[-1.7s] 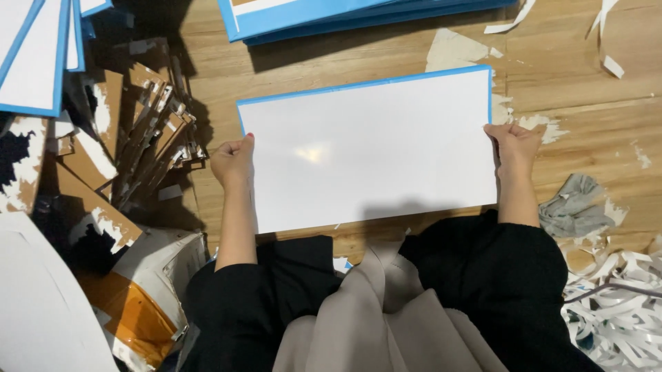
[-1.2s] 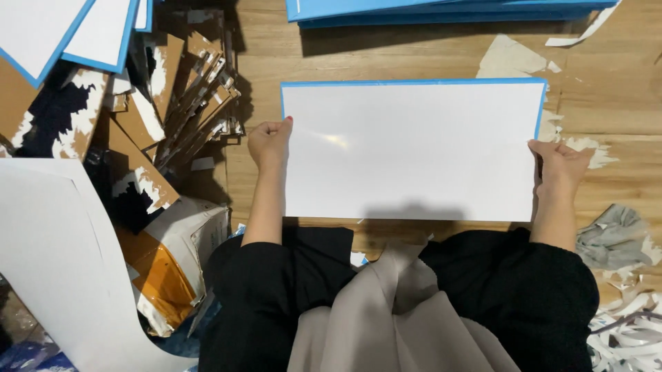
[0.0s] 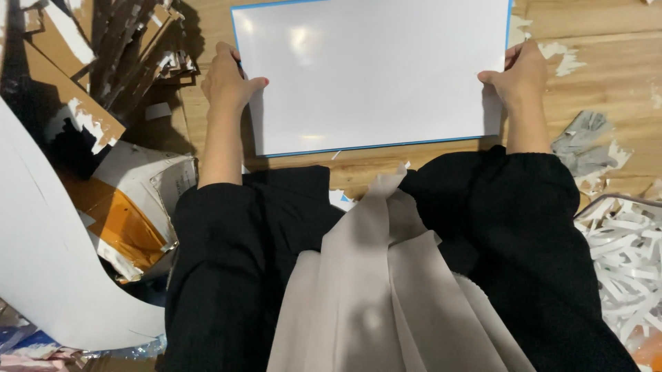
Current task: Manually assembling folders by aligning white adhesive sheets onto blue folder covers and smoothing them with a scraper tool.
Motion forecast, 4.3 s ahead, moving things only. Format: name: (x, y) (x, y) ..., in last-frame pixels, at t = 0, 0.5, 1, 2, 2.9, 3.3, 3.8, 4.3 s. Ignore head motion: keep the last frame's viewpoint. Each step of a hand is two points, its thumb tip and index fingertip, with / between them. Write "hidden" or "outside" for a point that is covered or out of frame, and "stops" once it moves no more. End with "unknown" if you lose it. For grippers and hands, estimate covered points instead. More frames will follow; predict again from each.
grey cloth: (582, 148) (582, 148) (582, 148) (582, 148) (582, 148) (582, 148) (583, 139) (601, 135)
left hand: (266, 82)/(238, 60) (266, 82)/(229, 58) (286, 129)/(242, 89) (267, 125)/(249, 110) (263, 124)/(248, 111) (270, 126)/(247, 109) (324, 135)/(297, 85) (350, 146)/(348, 103)
right hand: (484, 75)/(507, 58) (483, 77)/(509, 58) (489, 88)/(500, 69) (494, 88)/(503, 87) (494, 84)/(501, 93) (497, 84)/(502, 91) (619, 152)/(622, 159) (628, 125)/(634, 133)

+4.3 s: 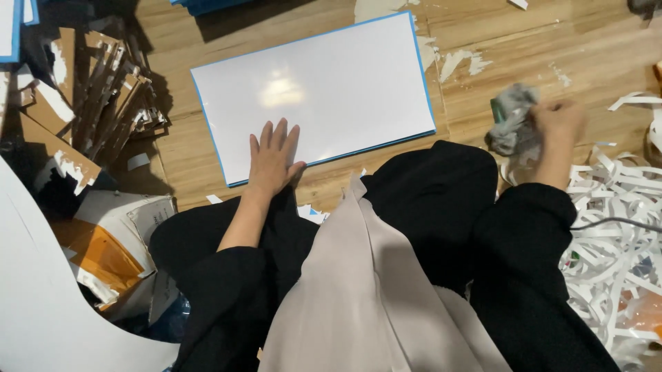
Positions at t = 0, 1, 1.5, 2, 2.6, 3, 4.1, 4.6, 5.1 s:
green scraper tool: (498, 111) (342, 102) (371, 49) (266, 65) (201, 76) (210, 171) (389, 21) (412, 129) (389, 48)
grey cloth: (516, 122) (546, 116) stops
left hand: (303, 163)/(293, 126) (296, 134)/(288, 123) (299, 143)/(293, 113) (304, 148)/(292, 116) (318, 145)/(316, 116) (310, 142)/(308, 108) (319, 151)/(308, 110) (322, 152)/(311, 114) (316, 146)/(306, 109)
right hand: (536, 111)/(542, 116) (347, 113)/(347, 97) (369, 59)/(375, 51) (271, 71)/(270, 63) (211, 84)/(208, 75) (219, 167)/(214, 163) (392, 29)/(394, 19) (419, 126)/(413, 118) (398, 52)/(393, 40)

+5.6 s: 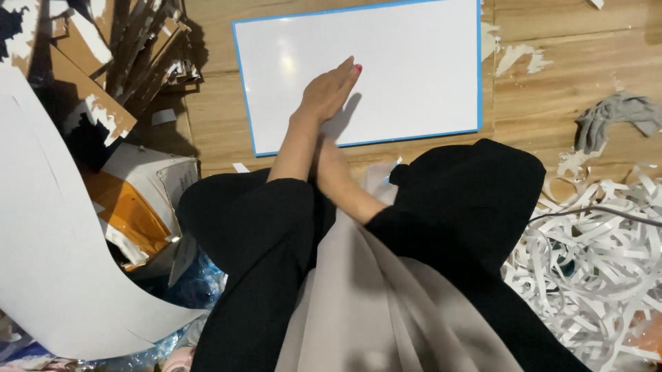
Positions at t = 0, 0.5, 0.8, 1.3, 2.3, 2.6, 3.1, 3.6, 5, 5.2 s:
green scraper tool: (463, 76) (464, 119) (478, 112) (452, 94) (401, 58) (361, 94) (295, 44) (466, 8) (261, 109) (258, 83)
left hand: (357, 70)/(351, 60) (342, 81)/(333, 70) (323, 79)/(320, 73) (311, 68)/(320, 72) (318, 91)/(314, 62) (292, 82)/(280, 56) (391, 146)/(400, 128) (395, 141)/(404, 106) (398, 131)/(406, 102) (404, 137)/(411, 108)
right hand: (311, 152)/(316, 140) (460, 127)/(472, 129) (474, 121)/(482, 121) (265, 156)/(267, 145) (396, 65)/(402, 61) (362, 99)/(367, 94) (298, 49)/(300, 39) (458, 13)/(468, 6) (261, 98)/(254, 94) (261, 76)/(253, 73)

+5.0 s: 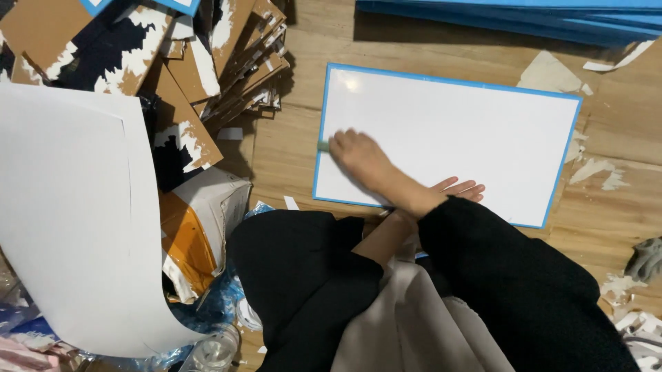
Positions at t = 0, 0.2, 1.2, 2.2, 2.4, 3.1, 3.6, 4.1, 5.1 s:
green scraper tool: (326, 147) (330, 120) (356, 65) (580, 176) (548, 154) (532, 212) (602, 218) stops
grey cloth: (647, 258) (647, 258) (647, 258) (647, 258) (647, 258) (647, 258) outside (504, 151) (448, 204)
left hand: (467, 219)/(485, 192) (469, 222)/(484, 196) (454, 221)/(461, 203) (451, 217)/(446, 172) (443, 208)/(437, 162) (437, 206)/(433, 160) (396, 181)/(374, 127) (397, 201)/(383, 130) (390, 205)/(387, 129)
right hand: (338, 150)/(333, 144) (345, 128)/(338, 124) (368, 76)/(371, 68) (586, 199)/(602, 199) (566, 175)/(578, 170) (564, 234)/(566, 220) outside (482, 183)/(488, 176) (406, 208)/(401, 199)

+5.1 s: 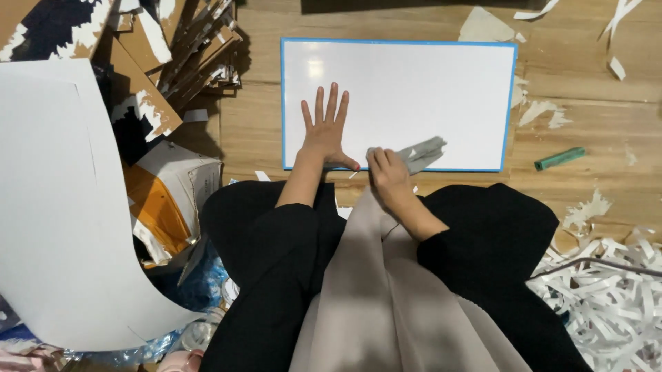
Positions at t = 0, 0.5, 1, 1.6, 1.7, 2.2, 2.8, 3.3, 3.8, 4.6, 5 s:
grey cloth: (414, 156) (412, 78) (413, 160) (477, 87) (475, 74) (461, 126) (466, 91) (459, 175) (436, 79) (439, 180) (432, 96)
right hand: (372, 160)/(366, 152) (373, 54)/(370, 50) (369, 159)/(367, 153) (437, 52)/(436, 52) (433, 37)/(431, 39) (420, 123)/(416, 109) (425, 78)/(421, 67) (418, 155)/(415, 152) (397, 42)/(394, 33) (395, 164)/(391, 151) (396, 45)/(394, 47)

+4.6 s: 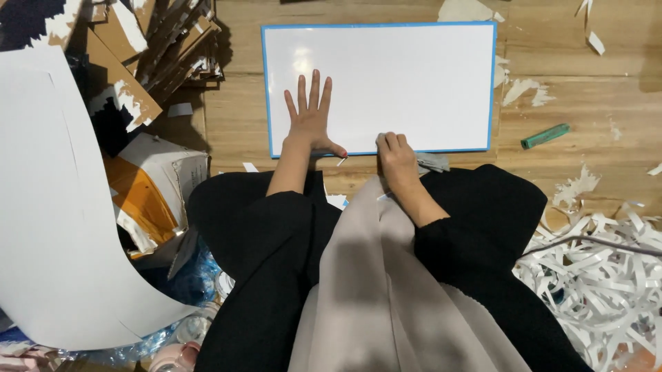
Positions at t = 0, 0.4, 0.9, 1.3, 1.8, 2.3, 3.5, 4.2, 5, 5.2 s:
grey cloth: (428, 161) (419, 81) (427, 171) (397, 164) (400, 83) (406, 172) (452, 151) (503, 144) (555, 136) (552, 108)
left hand: (344, 157)/(326, 80) (346, 152)/(327, 80) (346, 152)/(328, 81) (346, 152)/(327, 80) (344, 155)/(327, 78) (344, 159)/(325, 80) (343, 157)/(325, 80) (283, 118)/(259, 113) (268, 103)/(252, 105) (270, 117)/(253, 110)
right hand: (385, 148)/(380, 135) (382, 32)/(380, 34) (379, 150)/(378, 144) (357, 129)/(352, 124) (358, 44)/(355, 40) (361, 171)/(361, 168) (408, 143)/(406, 131) (564, 114)/(579, 107) (511, 114)/(514, 110) (539, 109)/(568, 98)

